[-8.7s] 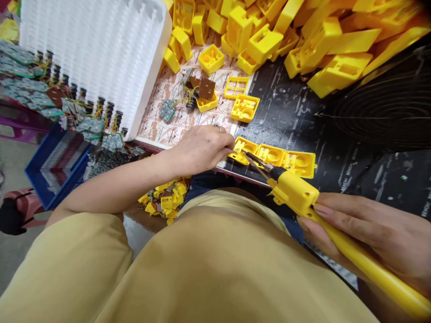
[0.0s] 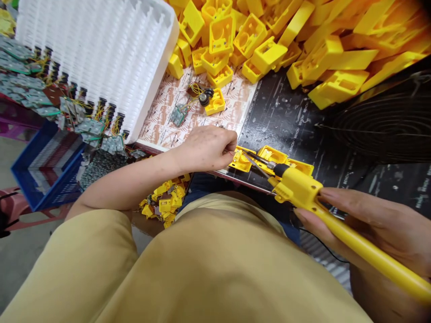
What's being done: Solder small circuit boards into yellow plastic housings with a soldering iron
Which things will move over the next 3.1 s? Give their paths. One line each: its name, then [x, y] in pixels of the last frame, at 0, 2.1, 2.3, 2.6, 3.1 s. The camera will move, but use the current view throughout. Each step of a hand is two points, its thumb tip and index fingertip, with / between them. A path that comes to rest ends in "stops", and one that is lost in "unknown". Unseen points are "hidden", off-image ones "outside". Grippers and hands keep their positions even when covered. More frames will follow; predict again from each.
yellow soldering gun: hidden [289, 196] [299, 186] [315, 171] [341, 144]
yellow plastic housing: [300, 168] [300, 168] [300, 168] [300, 168] [291, 175]
left hand: [225, 152]/[227, 152] [221, 161]/[224, 163] [224, 160]/[226, 162] [223, 161]/[225, 162] [221, 130]/[219, 125]

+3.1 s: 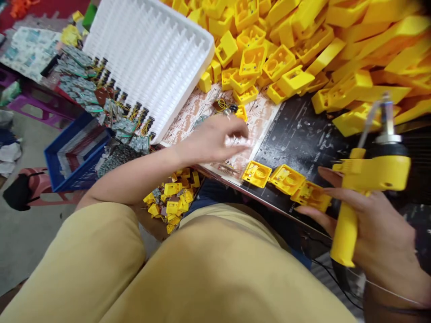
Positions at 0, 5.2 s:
yellow soldering gun: [369, 174] [323, 214]
yellow plastic housing: [286, 179] [284, 168]
yellow plastic housing: [312, 196] [307, 184]
left hand: [243, 143]/[241, 138] [267, 161]/[263, 164]
right hand: [302, 204]/[317, 193] [325, 242]/[342, 240]

